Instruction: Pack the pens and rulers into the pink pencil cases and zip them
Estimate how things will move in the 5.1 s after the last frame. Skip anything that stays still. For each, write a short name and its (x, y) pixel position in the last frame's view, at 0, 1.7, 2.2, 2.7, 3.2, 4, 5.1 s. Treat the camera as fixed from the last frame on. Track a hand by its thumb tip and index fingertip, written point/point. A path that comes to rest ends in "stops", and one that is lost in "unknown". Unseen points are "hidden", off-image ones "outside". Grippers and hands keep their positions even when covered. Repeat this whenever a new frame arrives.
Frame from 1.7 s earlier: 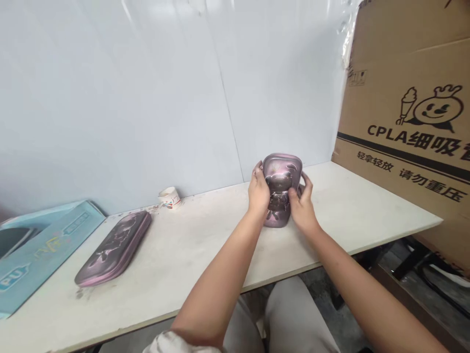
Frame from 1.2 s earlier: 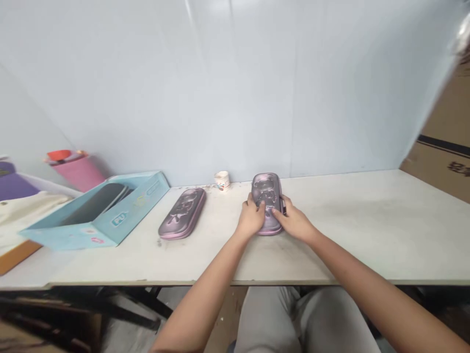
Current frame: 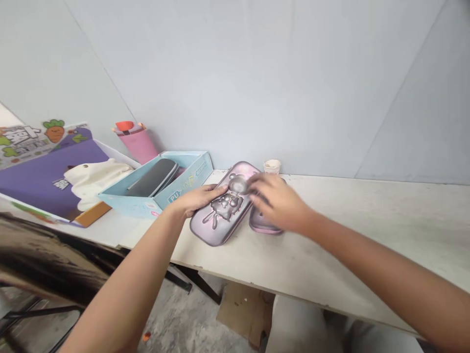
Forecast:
pink embossed pencil case: (225, 204) (413, 202) (455, 211) (420, 214) outside (345, 183) (441, 173)
bunch of pens and rulers: hidden hidden (426, 223) (411, 225) outside (312, 214) (304, 200)
thick pink and white marker: hidden hidden hidden outside outside hidden (332, 196)
left hand: (231, 189)/(234, 194) (362, 186)/(377, 189) (436, 188)/(405, 188) (433, 216)/(404, 187) outside/(467, 128) (319, 181)/(317, 175) (385, 161)/(388, 167)
right hand: (254, 198)/(249, 195) outside/(444, 220) outside/(457, 209) (460, 231)/(449, 212) outside (339, 191)/(331, 172) outside/(430, 196)

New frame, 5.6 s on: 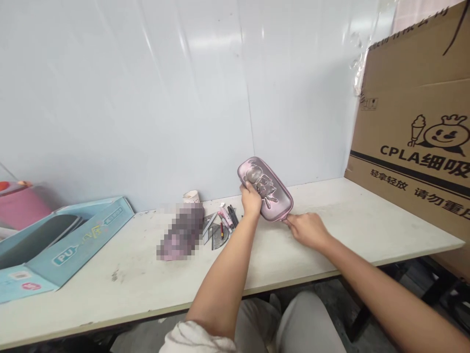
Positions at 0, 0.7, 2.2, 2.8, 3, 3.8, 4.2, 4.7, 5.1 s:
pink embossed pencil case: (265, 188) (298, 213) (268, 201) stops
bunch of pens and rulers: (221, 225) (221, 225) (221, 225) (225, 228) (223, 230) (220, 214) stops
slim pale pink pen: hidden hidden hidden hidden hidden (240, 212) (247, 211) (249, 211) (251, 212)
thick pink and white marker: (225, 217) (225, 217) (227, 210) (226, 208) (228, 208) (234, 207) stops
left hand: (246, 182)/(250, 184) (299, 213)/(299, 191) (221, 202)/(227, 206) (215, 198)/(225, 202) (217, 206)/(220, 204) (233, 217)/(236, 215) (240, 215)/(242, 221) (240, 216)/(242, 223) (242, 217)/(244, 219)
right hand: (287, 222)/(288, 226) (318, 181)/(328, 191) (234, 222)/(240, 224) (238, 234)/(245, 236) (231, 225)/(237, 220) (244, 211)/(247, 214) (254, 208)/(252, 212) (257, 206)/(256, 209) (257, 207)/(257, 206)

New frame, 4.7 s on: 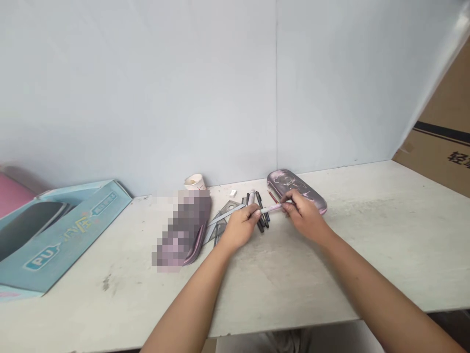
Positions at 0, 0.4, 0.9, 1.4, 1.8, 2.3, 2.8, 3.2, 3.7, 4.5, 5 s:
left hand: (260, 213)/(261, 221) (262, 215)/(264, 216) (261, 214)/(262, 212) (260, 213)/(262, 212) (260, 212)/(262, 212) (257, 212)/(258, 210) (263, 214)/(264, 223) (263, 216)/(263, 226) (265, 216)/(265, 225) (261, 216)/(262, 212) (258, 216)/(261, 210)
right hand: (285, 203)/(283, 206) (285, 204)/(283, 201) (285, 204)/(282, 204) (285, 206)/(286, 205) (291, 201)/(291, 202) (290, 205)/(285, 203) (290, 206)/(286, 204) (291, 207)/(284, 207) (291, 206)/(285, 205) (286, 206)/(290, 213) (284, 210)/(286, 214)

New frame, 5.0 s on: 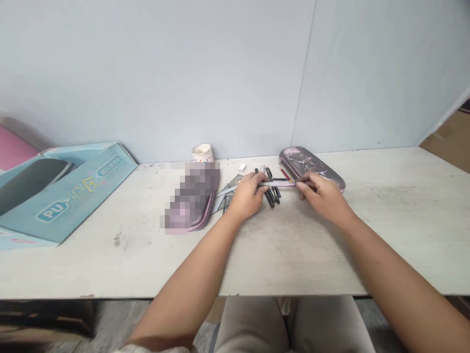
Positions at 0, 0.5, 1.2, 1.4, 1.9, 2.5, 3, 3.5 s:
pink embossed pencil case: (192, 196) (192, 196) (192, 196) (197, 199) (193, 211) (207, 237) (229, 248) (229, 267)
pink embossed pencil case: (312, 169) (312, 169) (282, 176) (282, 176) (281, 166) stops
bunch of pens and rulers: (243, 187) (252, 190) (248, 184) stops
left hand: (267, 188)/(270, 183) (254, 186)/(263, 170) unknown
right hand: (297, 184)/(298, 189) (291, 184)/(292, 188) (295, 186)/(291, 179) (280, 190)/(276, 186) (200, 215)/(202, 212) (248, 216)/(246, 218) (281, 255)/(274, 250) (416, 332)/(368, 287)

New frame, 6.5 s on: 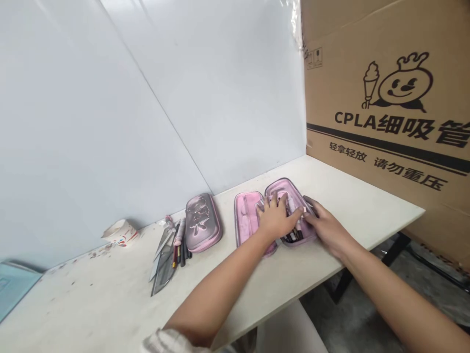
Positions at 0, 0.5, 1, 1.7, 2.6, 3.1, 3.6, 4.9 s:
pink embossed pencil case: (273, 214) (251, 178) (238, 199) (261, 172) (289, 165) (276, 177) (243, 183) (339, 189)
bunch of pens and rulers: (292, 224) (246, 208) (226, 227) (216, 250) (240, 228) (227, 219) stops
thick pink and white marker: hidden hidden hidden (277, 156) hidden hidden hidden (280, 187)
left hand: (301, 211)/(287, 194) (245, 169)/(252, 166) (232, 196)/(232, 189) (216, 187)/(228, 188) (243, 188)/(241, 191) (250, 165)/(269, 170) (217, 182)/(230, 178) (318, 181)/(312, 176)
right hand: (301, 211)/(301, 195) (247, 181)/(242, 169) (246, 199)/(237, 186) (302, 166)/(296, 138) (330, 168)/(320, 137) (305, 167)/(292, 165) (256, 220)/(263, 234) (345, 197)/(355, 167)

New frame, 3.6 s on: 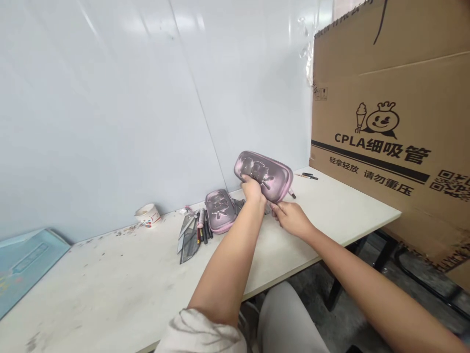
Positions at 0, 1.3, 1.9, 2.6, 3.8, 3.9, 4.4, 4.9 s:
pink embossed pencil case: (264, 176) (336, 188) (319, 170) (310, 176) (294, 189) stops
bunch of pens and rulers: (241, 206) (241, 206) (256, 200) (251, 194) (251, 194) (251, 194) (244, 203) (247, 203)
thick pink and white marker: hidden (288, 186) (288, 186) hidden (242, 173) (241, 181) (260, 187) (260, 187)
black pen: (309, 176) (309, 176) (309, 176) (309, 176) (271, 210) (275, 214) (249, 197) (270, 208)
left hand: (241, 175)/(249, 174) (319, 181)/(315, 179) (256, 193)/(255, 193) unknown
right hand: (273, 203)/(277, 215) (340, 193)/(348, 172) (318, 171)/(319, 161) (308, 178)/(316, 172) (274, 214)/(280, 219) (279, 218)/(284, 223) (254, 210)/(254, 208) (259, 194)/(262, 195)

